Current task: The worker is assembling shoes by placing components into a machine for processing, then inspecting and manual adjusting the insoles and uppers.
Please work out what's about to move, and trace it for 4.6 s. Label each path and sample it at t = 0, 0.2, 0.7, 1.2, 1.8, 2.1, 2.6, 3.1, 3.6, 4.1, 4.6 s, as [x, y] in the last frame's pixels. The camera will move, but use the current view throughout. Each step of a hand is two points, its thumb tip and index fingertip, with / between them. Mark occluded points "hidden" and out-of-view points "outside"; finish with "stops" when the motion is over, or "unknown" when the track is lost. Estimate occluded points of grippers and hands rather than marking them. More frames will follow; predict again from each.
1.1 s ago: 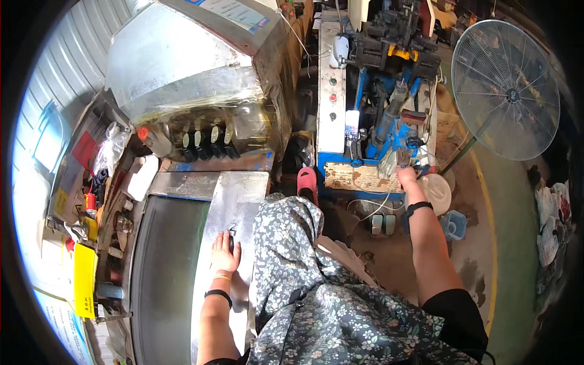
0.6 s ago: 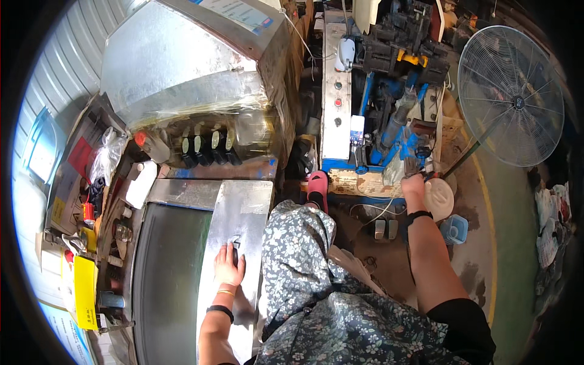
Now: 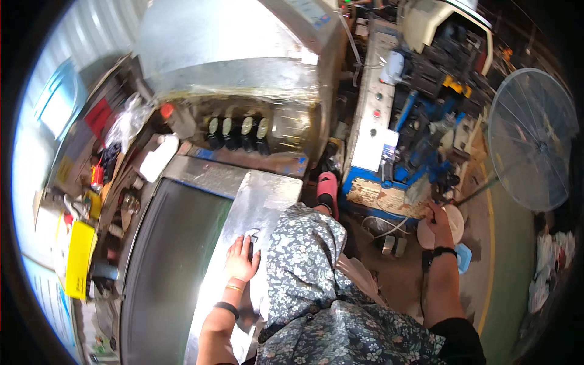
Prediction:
black shoe with white insole: hidden outside outside outside outside [151, 360] [183, 301] [316, 313] [325, 276] [323, 284] [306, 282]
left hand: [258, 253]/[247, 237] [258, 252]/[247, 238] [226, 279]/[224, 272] [206, 287]/[206, 282] [168, 343]/[149, 347] [168, 353]/[172, 361] [195, 323]/[196, 307] [312, 284]/[299, 240] [314, 261]/[305, 230] [306, 258]/[293, 236] [305, 248]/[292, 229]
right hand: [431, 201]/[429, 204] [431, 203]/[432, 206] [437, 204]/[444, 202] [438, 201]/[446, 200] [372, 174]/[376, 168] [393, 174]/[391, 169] [301, 240]/[294, 207] [303, 277]/[301, 258] [324, 274]/[324, 250] [325, 264]/[315, 253] [311, 257]/[319, 238]

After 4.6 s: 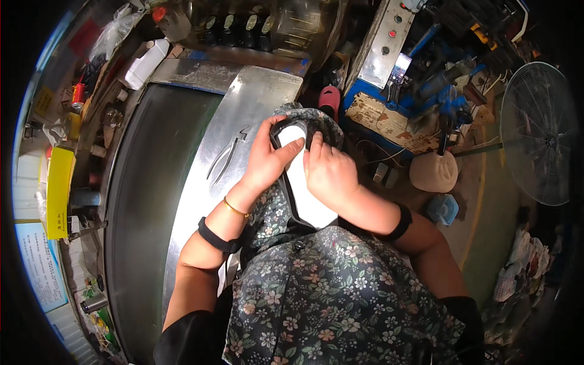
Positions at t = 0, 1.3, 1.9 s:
black shoe with white insole: [302, 178] [297, 196] [307, 189]
left hand: [302, 142]/[287, 121] [250, 128]/[274, 117] [298, 145]/[299, 130]
right hand: [307, 156]/[319, 135] [298, 204]/[313, 167] [305, 136]/[291, 130]

